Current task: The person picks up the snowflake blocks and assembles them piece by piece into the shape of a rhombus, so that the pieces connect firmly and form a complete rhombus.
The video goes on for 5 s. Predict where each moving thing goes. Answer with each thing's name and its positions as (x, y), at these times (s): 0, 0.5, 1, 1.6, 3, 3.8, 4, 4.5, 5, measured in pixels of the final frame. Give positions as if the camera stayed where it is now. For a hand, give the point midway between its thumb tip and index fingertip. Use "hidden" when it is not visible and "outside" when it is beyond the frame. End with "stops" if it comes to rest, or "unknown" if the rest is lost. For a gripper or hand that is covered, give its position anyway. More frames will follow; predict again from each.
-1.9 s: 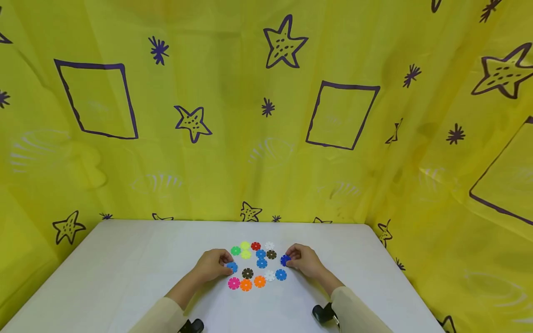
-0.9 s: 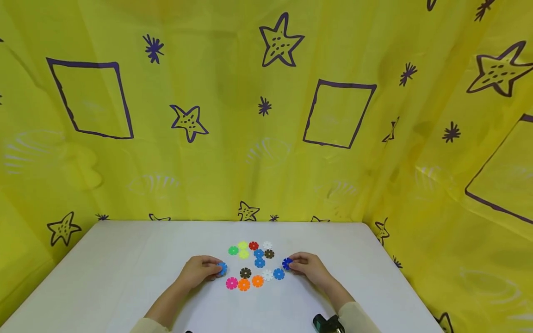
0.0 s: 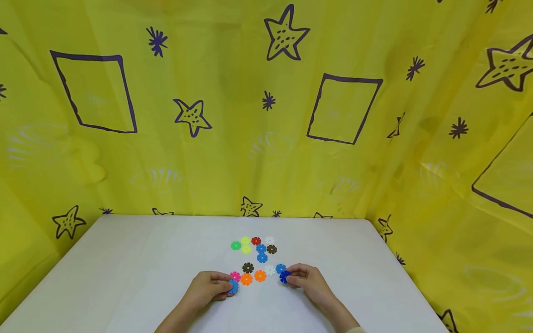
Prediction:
light blue snowflake block: (232, 288) (245, 296) (248, 297) (251, 297) (253, 299) stops
dark blue snowflake block: (285, 277) (279, 283) (272, 290) (269, 292) (263, 297) stops
left hand: (236, 285) (249, 295) (252, 294) (255, 295) (258, 297) stops
right hand: (290, 276) (283, 284) (275, 291) (271, 293) (265, 297) stops

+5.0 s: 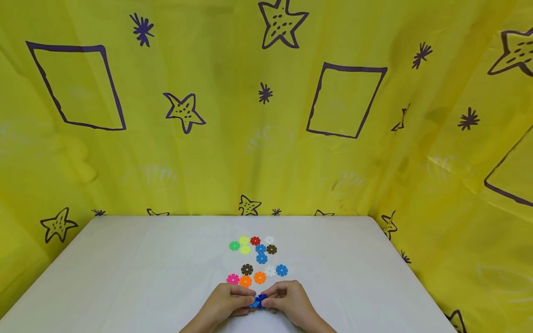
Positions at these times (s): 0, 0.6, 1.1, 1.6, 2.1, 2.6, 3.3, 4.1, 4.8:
light blue snowflake block: (254, 302) (251, 299) (250, 295) (248, 292) (248, 290) (247, 288) (247, 286) (246, 291) (246, 291)
dark blue snowflake block: (261, 300) (260, 300) (260, 298) (258, 296) (259, 295) (258, 293) stops
light blue snowflake block: (281, 270) (281, 270) (281, 270) (281, 270) (281, 270) (281, 270) (281, 270) (281, 276) (274, 288)
left hand: (259, 299) (263, 301) (261, 299) (261, 296) (260, 297) (260, 295) (259, 291) (256, 290) (256, 288)
right hand: (264, 299) (263, 300) (263, 296) (279, 279) (287, 265) (284, 270) (284, 272) (284, 274) (277, 285)

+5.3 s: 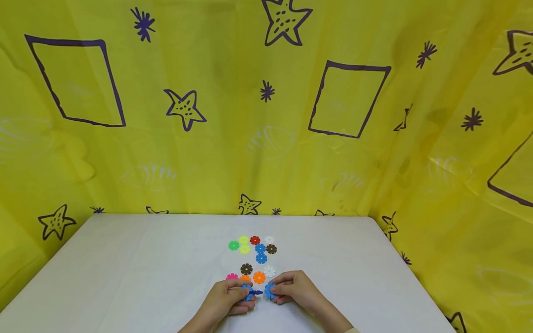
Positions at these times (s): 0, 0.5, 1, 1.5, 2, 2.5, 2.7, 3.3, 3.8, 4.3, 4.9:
light blue snowflake block: (247, 292) (247, 292) (247, 294) (248, 296) (248, 298) (246, 296) (244, 296) (241, 305) (241, 312) stops
dark blue snowflake block: (256, 292) (256, 294) (257, 294) (257, 296) (257, 298) (255, 296) (254, 297) (252, 302) (252, 305) stops
light blue snowflake block: (270, 291) (269, 292) (267, 294) (266, 296) (265, 298) (265, 295) (263, 295) stops
left hand: (256, 291) (254, 292) (253, 293) (254, 296) (254, 299) (253, 295) (251, 289) (255, 299) stops
right hand: (273, 288) (272, 290) (270, 292) (268, 293) (267, 295) (268, 294) (267, 295) (264, 297) (264, 297) (269, 289) (281, 259)

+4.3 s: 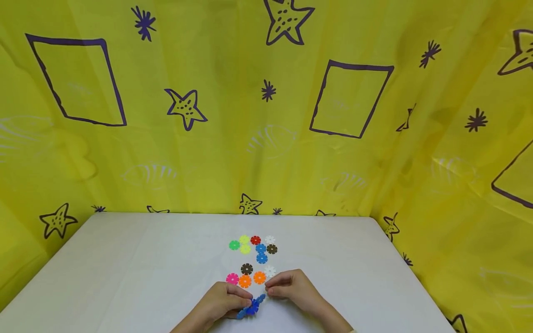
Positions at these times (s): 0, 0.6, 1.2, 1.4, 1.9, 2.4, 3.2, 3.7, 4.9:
brown snowflake block: (272, 249) (272, 249) (271, 249) (271, 249) (272, 251) (277, 255) (280, 269) (278, 278) (269, 291)
right hand: (269, 289) (282, 259) (276, 248) (275, 249) (278, 252) (283, 254) (284, 267) (281, 276) (273, 287)

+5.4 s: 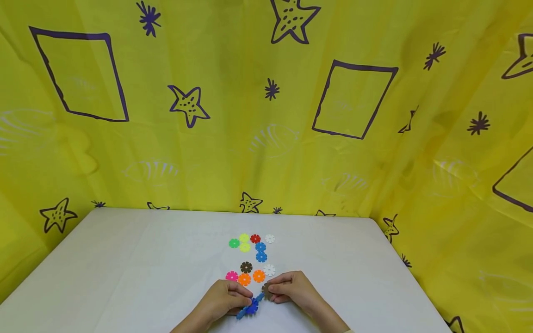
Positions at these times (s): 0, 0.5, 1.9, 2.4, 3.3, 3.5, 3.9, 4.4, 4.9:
light blue snowflake block: (241, 314) (241, 313) (243, 328) (242, 331) stops
dark blue snowflake block: (252, 306) (251, 307) (249, 318) (245, 322) stops
light blue snowflake block: (259, 297) (258, 297) (254, 304) stops
brown snowflake block: (267, 290) (265, 292) (259, 298) stops
white snowflake block: (270, 270) (270, 270) (270, 270) (270, 270) (270, 270) (270, 268) (270, 269) (272, 277) (271, 284)
right hand: (271, 287) (269, 288) (263, 294) (264, 291) (271, 269) (272, 270) (273, 271) (276, 276) (275, 282)

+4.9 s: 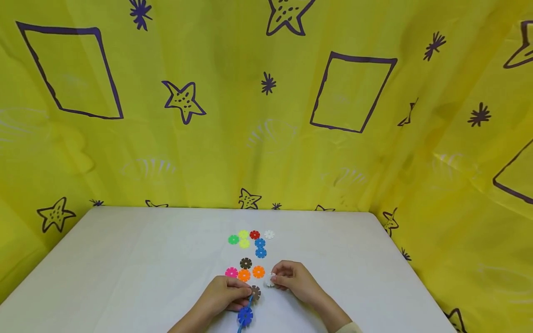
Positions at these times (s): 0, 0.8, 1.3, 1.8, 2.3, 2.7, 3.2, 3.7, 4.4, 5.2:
dark blue snowflake block: (245, 315) (244, 316) (243, 319) (243, 320) (244, 326) stops
light blue snowflake block: (251, 301) (250, 301) (249, 304) (248, 306) (248, 310) (247, 310) stops
brown snowflake block: (255, 293) (254, 293) (254, 297) (254, 299) (253, 304) (250, 304) (247, 306) stops
white snowflake block: (270, 280) (264, 289) (262, 292) (259, 293) (257, 296) (255, 294) (252, 296) stops
left hand: (256, 294) (256, 294) (255, 297) (255, 298) (255, 300) (254, 301) (251, 304) stops
right hand: (274, 278) (269, 291) (266, 294) (264, 296) (261, 297) (261, 291) (267, 277) (263, 271) (264, 276) (262, 277)

